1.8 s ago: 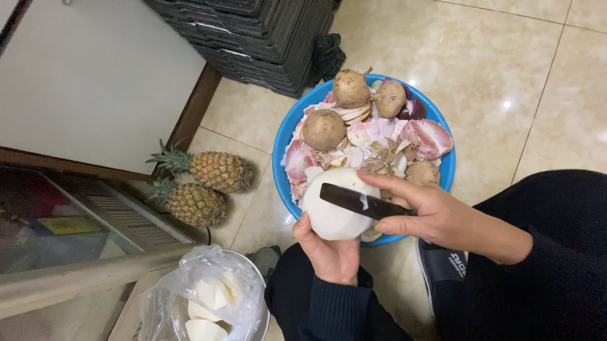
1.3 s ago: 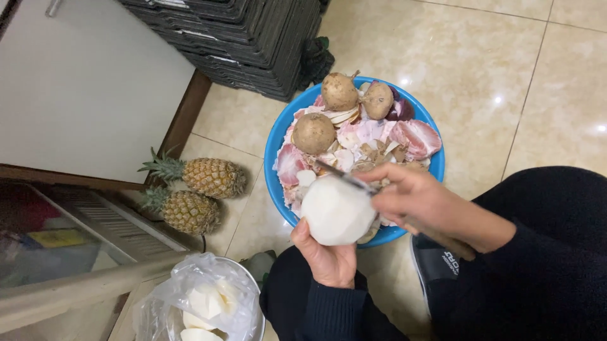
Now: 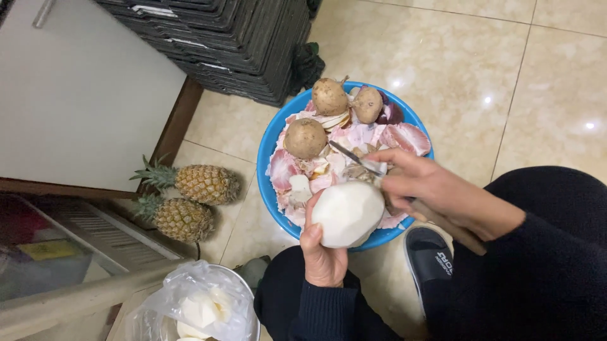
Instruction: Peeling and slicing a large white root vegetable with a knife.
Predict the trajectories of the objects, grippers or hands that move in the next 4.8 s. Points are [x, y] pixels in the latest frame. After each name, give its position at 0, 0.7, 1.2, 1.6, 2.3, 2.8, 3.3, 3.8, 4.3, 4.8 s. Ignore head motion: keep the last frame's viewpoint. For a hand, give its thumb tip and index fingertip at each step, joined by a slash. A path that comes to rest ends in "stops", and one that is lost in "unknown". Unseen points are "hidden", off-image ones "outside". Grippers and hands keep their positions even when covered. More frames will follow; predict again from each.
peeled white jicama: [347, 214] [346, 212] [327, 212] [322, 210] [327, 213] [342, 220] [326, 212] [342, 220] [322, 211] [331, 208]
wooden-handled knife: [403, 196] [433, 200] [410, 200] [408, 224] [405, 226] [396, 210] [410, 236] [388, 208] [394, 242] [390, 208]
left hand: [318, 229]/[325, 191] [312, 229]/[323, 192] [289, 220]/[308, 189] [296, 224]/[308, 193] [297, 222]/[311, 193] [314, 228]/[325, 197] [298, 215]/[322, 188] [306, 221]/[326, 193] [292, 210]/[321, 192] [295, 206]/[327, 189]
right hand: [388, 188]/[365, 166] [405, 180]/[380, 149] [387, 199]/[380, 160] [392, 245]/[372, 187] [389, 245]/[368, 191] [380, 223]/[361, 191] [395, 256]/[373, 200] [373, 218]/[349, 185] [362, 260]/[349, 196] [378, 225]/[360, 179]

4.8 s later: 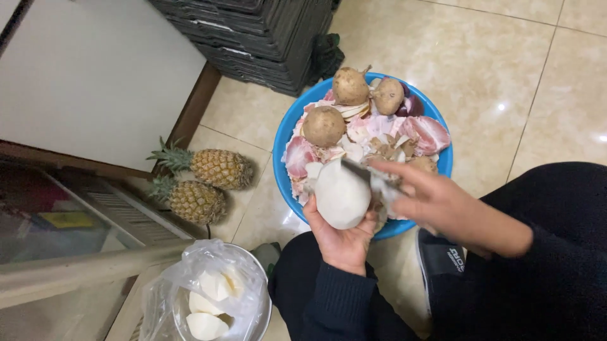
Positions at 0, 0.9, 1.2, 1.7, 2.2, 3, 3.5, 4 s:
peeled white jicama: [342, 194] [347, 194] [337, 195] [327, 194] [325, 196] [325, 197] [315, 216] [303, 321]
wooden-handled knife: [403, 194] [406, 202] [417, 169] [411, 164] [392, 154] [396, 162] [411, 186] [403, 279]
left hand: [306, 190]/[339, 176] [317, 188]/[336, 178] [304, 192]/[323, 178] [292, 193]/[313, 181] [289, 198]/[312, 186] [289, 200]/[314, 188] [302, 243]/[290, 202] [327, 324]/[266, 337]
right hand: [390, 209]/[374, 165] [385, 218]/[375, 166] [392, 184]/[390, 127] [407, 182]/[380, 162] [390, 174]/[373, 161] [390, 178]/[367, 141] [406, 182]/[385, 152] [408, 294]/[366, 230]

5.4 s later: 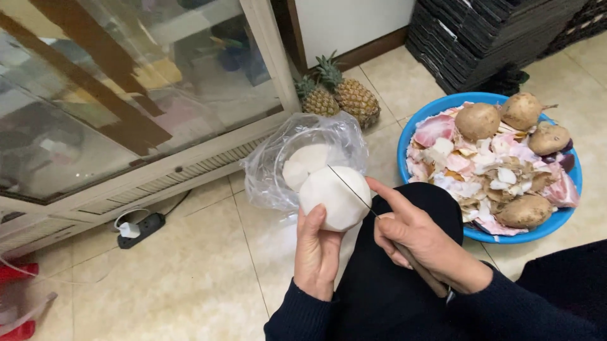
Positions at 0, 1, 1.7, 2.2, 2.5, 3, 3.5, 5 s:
peeled white jicama: [334, 198] [314, 202] [315, 202] [279, 207] [280, 197] [286, 186] [286, 185] [301, 192]
wooden-handled knife: [384, 227] [357, 221] [355, 223] [327, 179] [327, 174] [336, 175] [376, 173] [340, 213]
white jicama slice: hidden hidden hidden [317, 155] [321, 156] [327, 161] [333, 164] [333, 164]
left hand: [323, 212]/[318, 184] [307, 219]/[296, 194] [306, 219]/[297, 195] [267, 220]/[270, 198] [268, 202]/[273, 190] [270, 185]/[279, 183] [270, 186]/[280, 184] [291, 206]/[291, 183]
right hand: [380, 220]/[365, 183] [353, 209]/[342, 182] [346, 209]/[339, 181] [320, 160]/[309, 153] [313, 152]/[316, 171] [321, 155]/[325, 170] [360, 149]/[362, 157] [331, 207]/[319, 179]

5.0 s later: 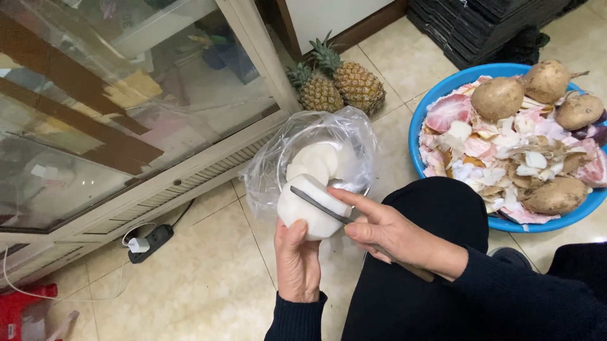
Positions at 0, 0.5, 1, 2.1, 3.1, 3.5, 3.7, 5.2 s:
peeled white jicama: [312, 207] [310, 205] [306, 205] [297, 207] [306, 206] [310, 208] stops
wooden-handled knife: [358, 230] [355, 229] [355, 228] [348, 173] [353, 233] stops
left hand: [303, 227]/[299, 196] [299, 225]/[295, 196] [300, 224]/[293, 197] [286, 213]/[287, 198] [310, 211]/[298, 199] [303, 219]/[303, 196] [307, 218]/[295, 196] [310, 207]/[300, 196]
right hand: [349, 227]/[330, 191] [343, 221]/[326, 190] [341, 216]/[326, 188] [335, 144]/[342, 168] [338, 222]/[326, 193] [339, 223]/[324, 193] [339, 218]/[323, 192] [335, 210]/[324, 187]

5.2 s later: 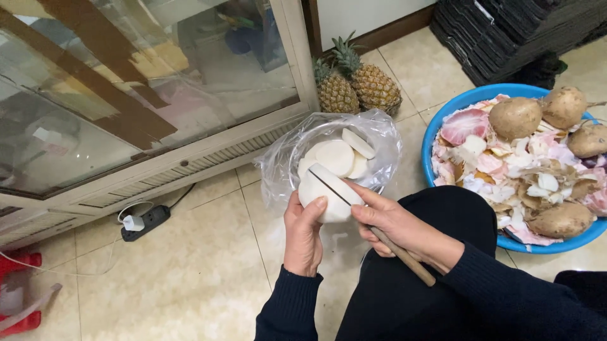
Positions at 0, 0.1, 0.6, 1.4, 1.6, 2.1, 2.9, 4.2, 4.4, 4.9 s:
peeled white jicama: [328, 194] [327, 193] [323, 189] [310, 197] [311, 198] [318, 192] [328, 194] [323, 193] stops
wooden-handled knife: [370, 225] [370, 225] [365, 222] [374, 203] [367, 177] [381, 190] [372, 230] [361, 225] stops
white jicama slice: hidden hidden hidden [346, 162] [355, 146] [330, 151] stops
left hand: [329, 198]/[318, 187] [327, 197]/[316, 186] [326, 197]/[312, 184] [304, 196]/[304, 181] [303, 200]/[298, 180] [318, 198]/[312, 181] [337, 202]/[325, 179] [344, 203]/[316, 174] [338, 198]/[316, 177] [341, 199]/[317, 180]
right hand: [354, 204]/[342, 181] [353, 202]/[342, 179] [347, 199]/[338, 175] [363, 175]/[355, 188] [357, 147]/[359, 174] [373, 167]/[357, 157] [359, 212]/[343, 185] [349, 217]/[338, 185] stops

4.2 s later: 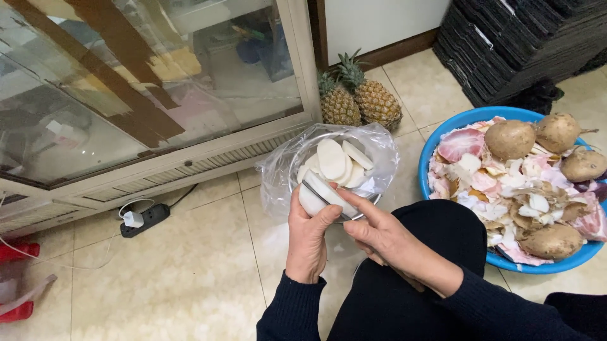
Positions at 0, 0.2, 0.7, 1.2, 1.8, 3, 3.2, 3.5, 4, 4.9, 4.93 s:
peeled white jicama: [323, 197] [321, 198] [323, 198] [331, 201] [430, 195] [350, 208] [339, 213] [294, 209] [310, 192] [344, 184] [344, 185]
wooden-handled knife: [358, 230] [357, 231] [359, 230] [373, 229] [486, 238] [400, 237] [393, 223] [387, 203] [371, 192] [390, 217] [390, 217]
white jicama slice: hidden hidden hidden hidden hidden hidden [360, 179] [357, 167] [354, 162] stops
left hand: [343, 208]/[318, 179] [338, 203]/[317, 182] [341, 204]/[318, 184] [337, 208]/[327, 185] [444, 205]/[411, 167] [351, 198]/[343, 192] [331, 199]/[330, 187] [283, 195]/[284, 192] [296, 181]/[298, 181] [337, 180]/[344, 168] [338, 181]/[345, 168]
right hand: [348, 221]/[338, 190] [343, 222]/[335, 190] [346, 221]/[337, 188] [366, 224]/[346, 190] [500, 232]/[448, 184] [385, 222]/[366, 188] [383, 203]/[366, 186] [377, 180]/[367, 180] [360, 167]/[363, 189] [387, 204]/[363, 180] [387, 204]/[363, 180]

